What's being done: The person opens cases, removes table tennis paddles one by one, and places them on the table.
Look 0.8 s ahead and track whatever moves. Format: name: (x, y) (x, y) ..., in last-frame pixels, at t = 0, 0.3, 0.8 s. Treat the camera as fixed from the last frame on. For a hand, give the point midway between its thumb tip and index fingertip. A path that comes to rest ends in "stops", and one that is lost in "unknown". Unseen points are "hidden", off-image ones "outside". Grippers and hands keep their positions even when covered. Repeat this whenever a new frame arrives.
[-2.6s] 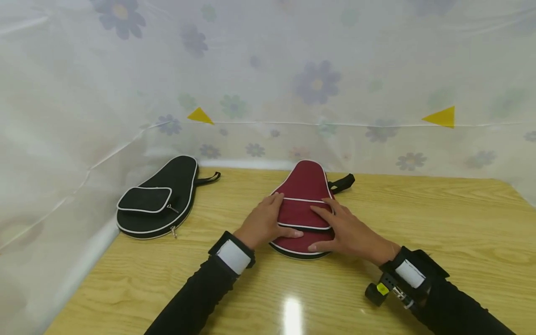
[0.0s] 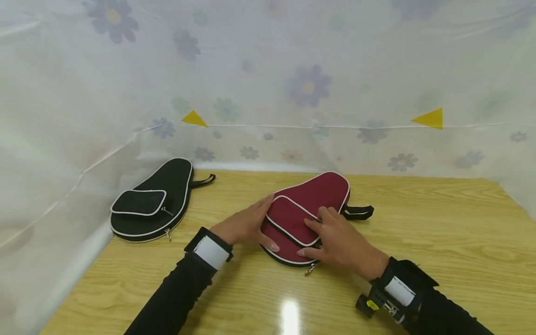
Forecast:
left hand: (279, 219) (277, 221) (292, 224)
right hand: (305, 237) (305, 231) (307, 195)

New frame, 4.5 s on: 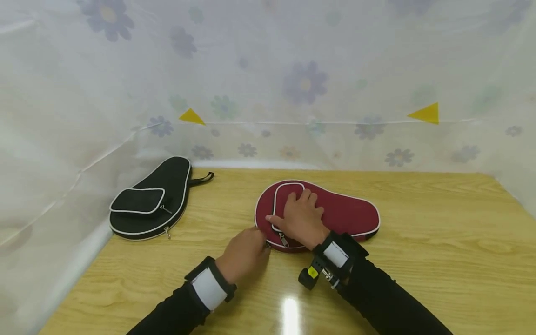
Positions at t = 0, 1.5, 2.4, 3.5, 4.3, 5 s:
maroon paddle case with white piping: (312, 215) (304, 213) (303, 212) (297, 210) stops
right hand: (284, 209) (284, 221) (275, 215) (284, 221) (289, 215) (282, 216)

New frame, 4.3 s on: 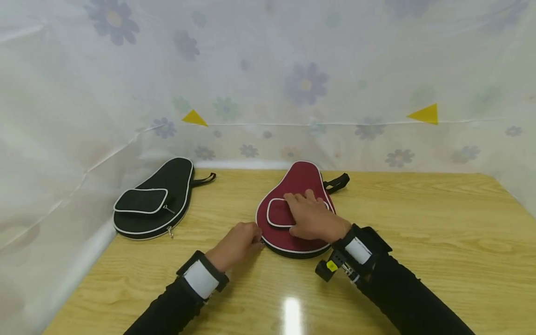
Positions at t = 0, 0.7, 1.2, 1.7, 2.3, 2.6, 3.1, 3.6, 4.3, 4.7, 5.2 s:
right hand: (290, 214) (284, 215) (287, 218) (293, 220) (294, 221) (284, 221) (278, 230) (291, 238) (288, 220) (296, 223) (299, 224)

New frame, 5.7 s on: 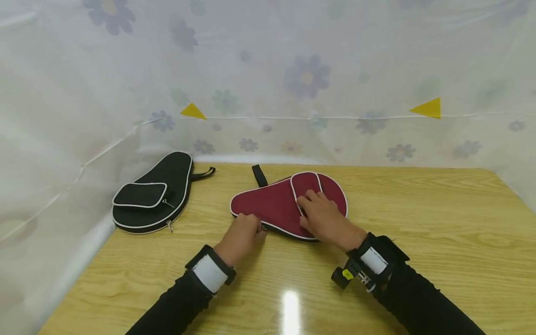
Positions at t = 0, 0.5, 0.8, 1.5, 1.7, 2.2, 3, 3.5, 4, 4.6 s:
maroon paddle case with white piping: (292, 205) (292, 203) (292, 202) (292, 200) (292, 199) (293, 198) (301, 196) (299, 198) stops
left hand: (262, 235) (261, 236) (261, 236) (260, 240) (260, 243) (260, 255) (276, 259) (275, 261) stops
right hand: (304, 213) (305, 210) (305, 208) (308, 204) (310, 203) (316, 196) (283, 208) (281, 210) (282, 216) (284, 219)

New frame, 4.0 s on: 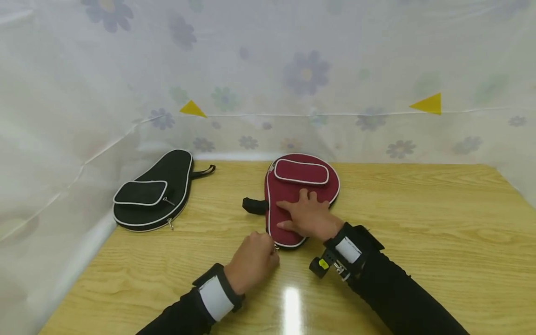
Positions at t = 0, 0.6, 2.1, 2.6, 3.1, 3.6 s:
left hand: (273, 258) (271, 257) (272, 242) (307, 223) (299, 217) (291, 220)
right hand: (281, 213) (284, 216) (289, 210) (309, 199) (327, 183) (322, 189)

